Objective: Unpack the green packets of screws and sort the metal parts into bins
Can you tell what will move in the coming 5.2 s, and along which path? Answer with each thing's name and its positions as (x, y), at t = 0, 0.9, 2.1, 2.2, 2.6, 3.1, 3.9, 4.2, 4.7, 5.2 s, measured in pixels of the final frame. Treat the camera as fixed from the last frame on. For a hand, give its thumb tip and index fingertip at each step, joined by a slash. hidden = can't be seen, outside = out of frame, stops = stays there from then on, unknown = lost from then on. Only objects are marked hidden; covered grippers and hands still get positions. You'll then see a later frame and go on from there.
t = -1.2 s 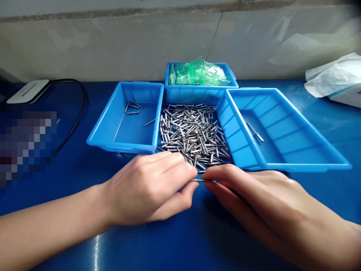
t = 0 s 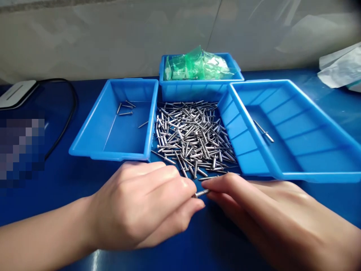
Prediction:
silver flat-head screw: (201, 193) (205, 193) hidden hidden (202, 192) (206, 203) (206, 194) (202, 198) (207, 196) (205, 202)
left hand: (198, 192)/(189, 206) (191, 188)/(191, 202) (193, 193)/(196, 205) (193, 192)/(195, 206) (178, 180)/(177, 196) (194, 186)/(187, 194) (198, 187)/(183, 205) (192, 183)/(175, 206) (194, 184)/(191, 198) (190, 185)/(190, 205)
right hand: (232, 190)/(220, 220) (212, 204)/(216, 222) (212, 188)/(216, 216) (208, 193)/(212, 209) (201, 201)/(213, 209) (225, 218)/(225, 233) (221, 196)/(199, 194) (233, 211)/(225, 224) (219, 195)/(219, 220) (210, 195)/(201, 209)

